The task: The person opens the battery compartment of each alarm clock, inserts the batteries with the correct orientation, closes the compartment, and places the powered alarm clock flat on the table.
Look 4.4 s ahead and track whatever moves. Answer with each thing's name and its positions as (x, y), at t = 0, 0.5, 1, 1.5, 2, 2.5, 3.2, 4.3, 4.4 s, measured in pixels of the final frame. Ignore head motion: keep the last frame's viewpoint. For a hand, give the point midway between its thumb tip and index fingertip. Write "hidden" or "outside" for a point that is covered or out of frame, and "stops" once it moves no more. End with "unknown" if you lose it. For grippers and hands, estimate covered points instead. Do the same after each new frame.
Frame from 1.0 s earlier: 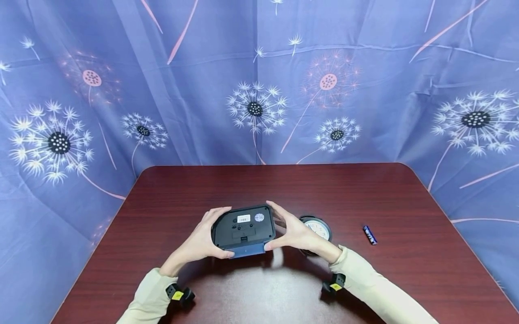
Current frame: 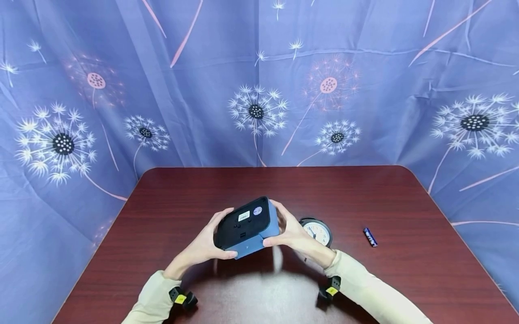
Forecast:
left hand: (238, 230) (242, 234) (250, 230) (246, 228) (242, 222) (242, 219) (232, 213) (229, 220) (229, 221)
right hand: (265, 219) (263, 219) (259, 221) (259, 216) (254, 231) (250, 236) (254, 234) (260, 235) (261, 235)

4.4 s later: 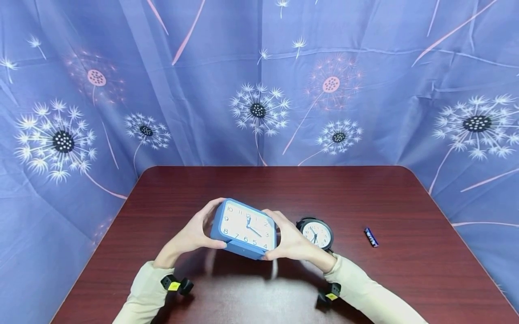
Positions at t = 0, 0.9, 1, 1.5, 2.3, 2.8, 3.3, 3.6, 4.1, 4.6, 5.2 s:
blue rectangular alarm clock: (244, 229) (245, 234) (245, 235) (244, 237) stops
left hand: (231, 221) (232, 234) (231, 235) (231, 238) (231, 241) stops

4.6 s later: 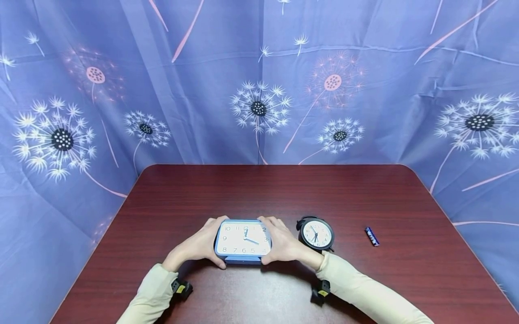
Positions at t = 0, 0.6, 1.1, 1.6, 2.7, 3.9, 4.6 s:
left hand: (232, 243) (231, 242) (237, 233) (267, 230) (301, 231) (312, 236) (312, 235)
right hand: (262, 240) (263, 239) (271, 229) (297, 225) (314, 235) (321, 237) (320, 237)

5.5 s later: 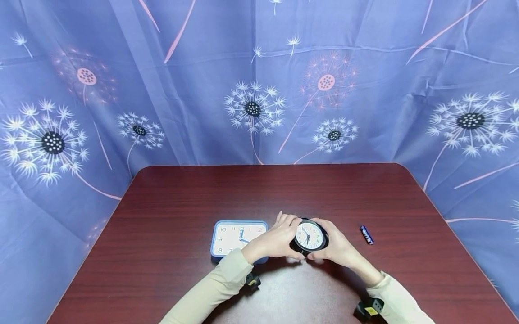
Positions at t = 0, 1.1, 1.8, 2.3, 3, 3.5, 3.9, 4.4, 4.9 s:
round black alarm clock: (309, 237) (307, 233) (306, 231) (304, 230) (301, 227) (299, 227) (297, 227) (300, 230) (300, 232)
left hand: (306, 239) (304, 236) (304, 234) (304, 231) (299, 222) (296, 221) (297, 224) (301, 229) (302, 231)
right hand: (312, 239) (309, 236) (309, 233) (308, 232) (308, 229) (307, 231) (302, 232) stops

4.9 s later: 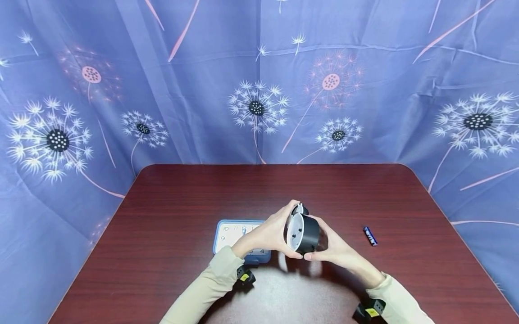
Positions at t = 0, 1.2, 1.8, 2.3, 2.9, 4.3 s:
round black alarm clock: (303, 232) (308, 237) stops
white battery cover: (295, 244) (306, 249) stops
right hand: (307, 235) (312, 234) (316, 235) (317, 238) (316, 241) (315, 234)

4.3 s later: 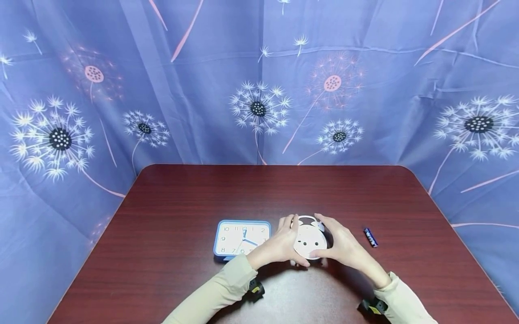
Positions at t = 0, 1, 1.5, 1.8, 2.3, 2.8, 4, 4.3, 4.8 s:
white battery cover: (310, 251) (304, 250) (304, 250) (304, 250) (305, 250) (305, 250) (307, 246) (307, 247) (317, 229)
right hand: (316, 234) (310, 248) (313, 251) (314, 252) (315, 254) (313, 252) (315, 248) (316, 250) (325, 237)

